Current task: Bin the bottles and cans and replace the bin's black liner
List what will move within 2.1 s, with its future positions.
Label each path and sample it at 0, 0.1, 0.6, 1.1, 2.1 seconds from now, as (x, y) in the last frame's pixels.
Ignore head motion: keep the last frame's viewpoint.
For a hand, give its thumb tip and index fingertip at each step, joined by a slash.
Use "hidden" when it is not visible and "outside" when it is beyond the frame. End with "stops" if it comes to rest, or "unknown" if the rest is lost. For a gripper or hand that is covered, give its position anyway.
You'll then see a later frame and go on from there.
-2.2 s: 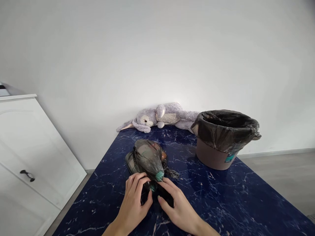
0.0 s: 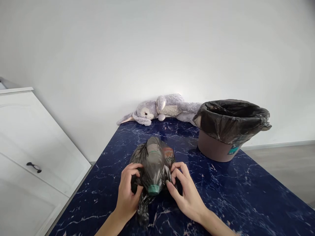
black plastic trash bag: (153, 169) (153, 165) (157, 156) (154, 158) (149, 160)
left hand: (141, 178)/(140, 179) (137, 175)/(137, 175) (126, 165)/(124, 163) (128, 163)/(129, 160) (118, 157)/(108, 151)
right hand: (170, 179)/(174, 185) (173, 173)/(177, 181) (190, 157)/(190, 165) (173, 174)/(176, 172) (182, 175)/(180, 166)

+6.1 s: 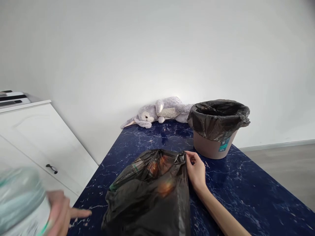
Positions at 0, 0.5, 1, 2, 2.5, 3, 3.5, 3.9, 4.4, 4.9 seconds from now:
black plastic trash bag: (150, 193) (156, 198) (156, 198) (154, 185) (152, 189) (149, 192) (143, 186) (140, 186) (148, 187) (156, 191)
clear water bottle with teal cap: hidden (89, 157) (102, 157) (98, 160) stops
clear water bottle with teal cap: hidden hidden hidden hidden hidden hidden hidden hidden (123, 182) (78, 201)
right hand: (186, 154)/(184, 154) (184, 156)/(183, 157) (182, 157)/(182, 158) (182, 158)/(182, 158) (181, 158)/(180, 159) (180, 159)/(179, 160) (180, 160)/(179, 161) (179, 160)/(179, 161) (189, 155)/(189, 154) (191, 155)/(190, 155)

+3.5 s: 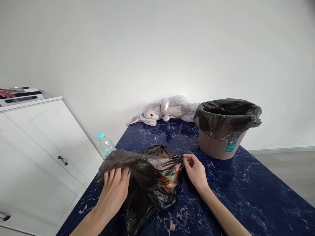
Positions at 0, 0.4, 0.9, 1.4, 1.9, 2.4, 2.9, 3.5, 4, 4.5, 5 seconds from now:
black plastic trash bag: (147, 180) (144, 180) (152, 181) (159, 186) (156, 186) (156, 186) (156, 186) (157, 181) (154, 177) (153, 175) (151, 180)
clear water bottle with teal cap: hidden hidden (128, 175) (88, 189) (92, 170) (95, 165) stops
left hand: (128, 177)/(129, 168) (127, 177)/(119, 170) (124, 184)/(119, 181) (63, 165)/(61, 169) (82, 153)/(64, 167) (91, 149)/(75, 161) (78, 156)/(67, 165) (147, 212)/(158, 199) (169, 195)/(178, 179) (185, 196)/(183, 169) (181, 191)/(177, 162)
right hand: (184, 157)/(183, 158) (183, 157)/(183, 159) (194, 153)/(193, 153) (195, 153)/(195, 153) (193, 153)/(193, 154) stops

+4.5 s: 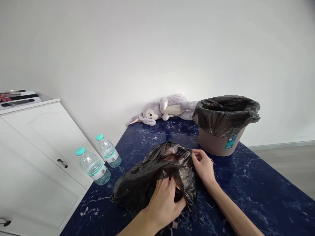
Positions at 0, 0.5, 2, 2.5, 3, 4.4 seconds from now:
black plastic trash bag: (154, 174) (152, 179) (161, 179) (159, 188) (155, 189) (157, 187)
orange soda can: hidden hidden (141, 217) (103, 207) (71, 199) (76, 196)
left hand: (186, 194)/(183, 167) (182, 189)/(177, 160) (136, 230)/(138, 198) unknown

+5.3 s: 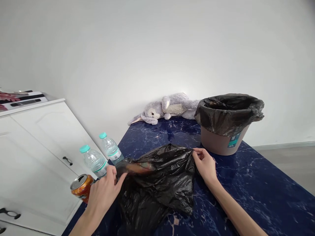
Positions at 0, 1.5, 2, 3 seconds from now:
orange soda can: (139, 168) (139, 168) (137, 169) (109, 180)
left hand: (123, 173)/(117, 177) (137, 155)/(135, 159) (142, 175)/(137, 164) (101, 190)/(115, 173)

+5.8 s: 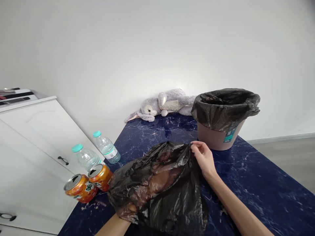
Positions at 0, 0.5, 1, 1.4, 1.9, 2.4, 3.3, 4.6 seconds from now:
black plastic trash bag: (160, 189) (162, 202) (170, 196) (169, 195) (163, 184) (167, 177) (167, 179) (167, 187)
right hand: (194, 145)/(192, 144) (171, 183)/(166, 165) (186, 174)/(184, 158) (189, 173)/(185, 164) (193, 181)/(191, 162) (193, 174)/(191, 160) (190, 164)/(190, 152) (216, 230)/(204, 196)

